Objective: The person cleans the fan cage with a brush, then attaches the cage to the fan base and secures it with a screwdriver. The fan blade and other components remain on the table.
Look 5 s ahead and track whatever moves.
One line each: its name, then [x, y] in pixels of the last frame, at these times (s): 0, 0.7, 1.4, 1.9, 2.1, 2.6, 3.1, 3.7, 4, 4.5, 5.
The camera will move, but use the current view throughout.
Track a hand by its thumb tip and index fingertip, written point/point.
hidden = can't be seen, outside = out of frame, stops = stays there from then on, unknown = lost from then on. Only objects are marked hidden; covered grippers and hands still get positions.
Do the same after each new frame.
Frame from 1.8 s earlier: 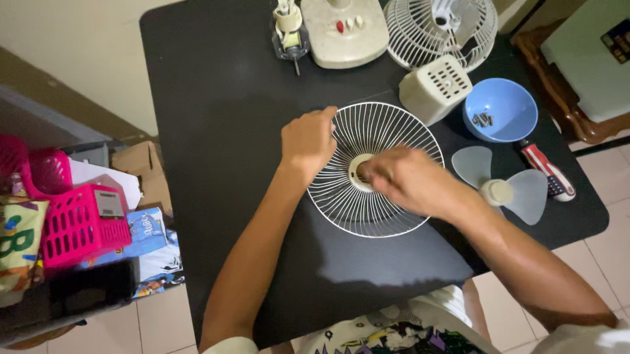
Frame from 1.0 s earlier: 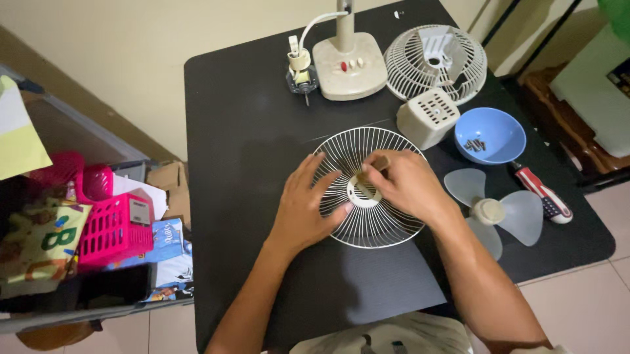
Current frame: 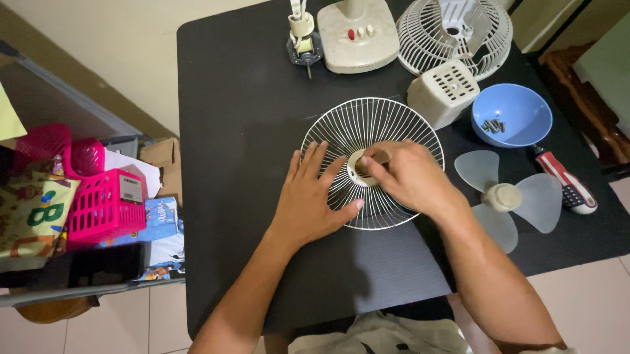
round white wire fan cage: [371, 164] [369, 163] [367, 164] [363, 166] [366, 167] [362, 163] [361, 169] [354, 181] [351, 186] [354, 188] [355, 194]
small wooden-handled paintbrush: [373, 161] [380, 155] [376, 164] [379, 162] [377, 165] [385, 157] [381, 168] [376, 177] stops
left hand: [360, 202]/[341, 156] [362, 203]/[342, 159] [361, 233]/[345, 171] [362, 240]/[345, 174] [363, 242]/[347, 175] [363, 228]/[344, 173] [367, 233]/[344, 182] [361, 229]/[338, 193] [358, 229]/[338, 197] [340, 214]/[329, 191] [338, 215]/[329, 195]
right hand: [366, 161]/[365, 157] [373, 154]/[374, 152] [367, 168]/[369, 162] [374, 164]/[375, 156] [371, 171]/[371, 159] [382, 160]/[384, 150] [381, 170]/[379, 161] [376, 178]/[373, 169] stops

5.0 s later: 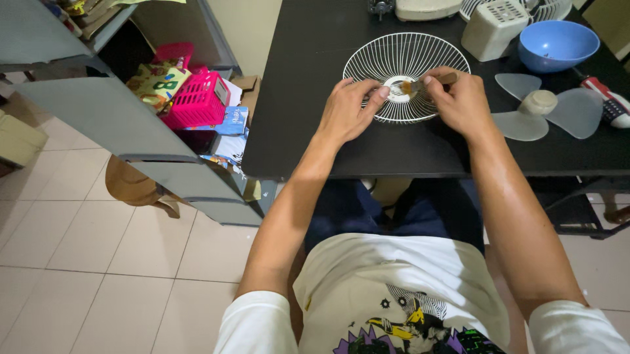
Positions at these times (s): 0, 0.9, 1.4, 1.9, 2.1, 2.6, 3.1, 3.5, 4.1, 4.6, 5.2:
round white wire fan cage: [405, 80] [402, 88] [400, 86] [399, 85] [399, 83] [401, 80] [402, 78] [403, 79] [405, 78] [412, 77] [418, 73]
left hand: [386, 90]/[381, 88] [371, 88]/[363, 78] [374, 100]/[362, 75] [360, 98]/[360, 79] [361, 96]/[361, 77] [366, 93]/[365, 75] [367, 94]/[366, 76] [368, 95]/[365, 77] [369, 95]/[366, 78] [375, 98]/[373, 80] [367, 101]/[374, 88]
right hand: [427, 78]/[425, 78] [426, 82]/[425, 81] [426, 87]/[422, 84] [423, 93]/[422, 91] [424, 89]/[423, 85] [420, 90]/[419, 81] [420, 90]/[421, 79] [419, 91]/[421, 79] [418, 92]/[419, 80] [419, 87]/[419, 76] [414, 92]/[416, 85]

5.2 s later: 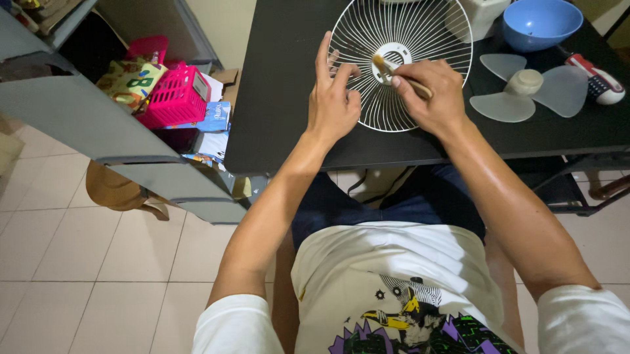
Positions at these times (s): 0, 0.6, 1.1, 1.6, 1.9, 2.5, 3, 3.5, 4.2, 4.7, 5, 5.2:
round white wire fan cage: [399, 58] [399, 58] [400, 58] [399, 59] [401, 60] [401, 62] [401, 63] [403, 63] [401, 61] [393, 73] [392, 82] [393, 84]
small wooden-handled paintbrush: [400, 77] [416, 70] [411, 77] [411, 74] [420, 74] [409, 85] [433, 71] [432, 61] [408, 90] [401, 113] [396, 130] [397, 132]
left hand: [350, 90]/[356, 76] [345, 89]/[354, 76] [344, 90]/[355, 77] [344, 89]/[355, 76] [345, 90]/[356, 76] [346, 90]/[356, 77] [347, 91]/[354, 77] [347, 91]/[356, 78] [349, 93]/[356, 78] [340, 110]/[349, 79] [342, 113]/[336, 83] [343, 115]/[335, 82]
right hand: [396, 78]/[397, 71] [414, 66]/[416, 63] [409, 74]/[411, 70] [409, 72]/[409, 67] [418, 64]/[421, 62] [405, 82]/[407, 74] [434, 62]/[436, 62] [430, 55]/[434, 54] [404, 89]/[407, 81] [400, 120]/[400, 110] [391, 135]/[393, 125] [392, 136]/[394, 127]

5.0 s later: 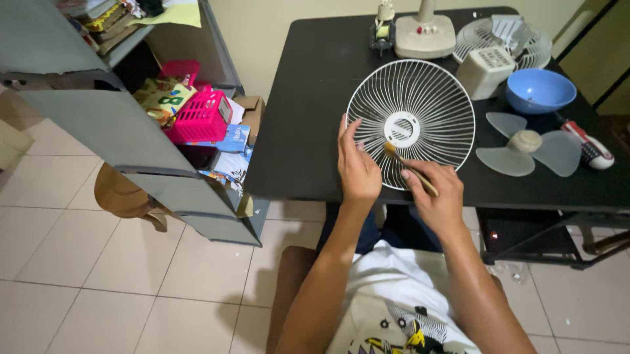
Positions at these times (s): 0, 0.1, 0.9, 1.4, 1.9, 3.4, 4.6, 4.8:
round white wire fan cage: [408, 126] [409, 127] [409, 126] [415, 124] [426, 123] stops
small wooden-handled paintbrush: [409, 168] [410, 170] [405, 173] [406, 174] [424, 162] [422, 165] [429, 159] [423, 167]
left hand: [360, 148]/[357, 121] [360, 149]/[356, 120] [356, 153]/[334, 119] [358, 147]/[344, 114] stops
right hand: [404, 172]/[407, 163] [405, 174]/[407, 166] [404, 181]/[402, 169] [405, 180]/[404, 168] [427, 170]/[427, 161] [427, 165]/[420, 160] [433, 163]/[431, 154] [424, 165]/[420, 161]

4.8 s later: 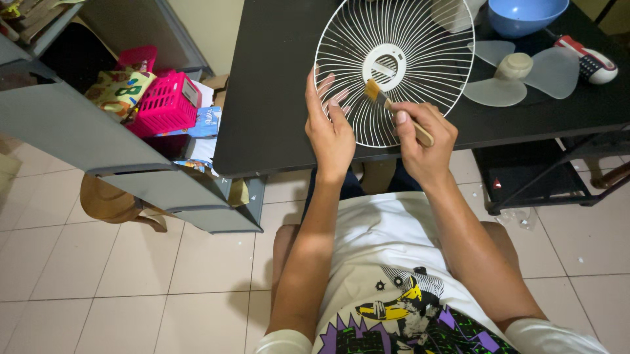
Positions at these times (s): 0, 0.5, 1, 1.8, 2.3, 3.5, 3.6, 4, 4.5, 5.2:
small wooden-handled paintbrush: [397, 112] [404, 107] [406, 111] [416, 77] [409, 80] [421, 79] [415, 80] [415, 86] [424, 76] [419, 80]
right hand: [398, 110]/[394, 106] [410, 108]/[404, 101] [410, 111]/[404, 107] [414, 73]/[416, 73] [406, 79]/[405, 71] [420, 76]/[418, 70] [413, 80]/[412, 72] [417, 79]/[409, 80] [430, 72]/[425, 69] [425, 81]/[420, 74]

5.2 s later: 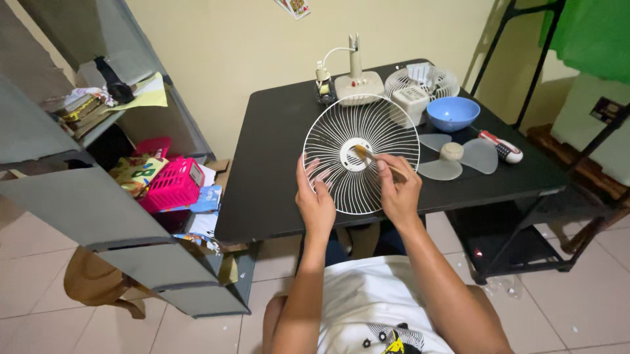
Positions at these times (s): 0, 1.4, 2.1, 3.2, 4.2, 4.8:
small wooden-handled paintbrush: [377, 162] [369, 172] [367, 171] [370, 168] [368, 176] [371, 193]
right hand: [381, 163]/[378, 158] [369, 171]/[366, 166] [369, 174]/[366, 166] [371, 173]/[369, 164] [370, 175]/[367, 171] [359, 208]/[363, 196]

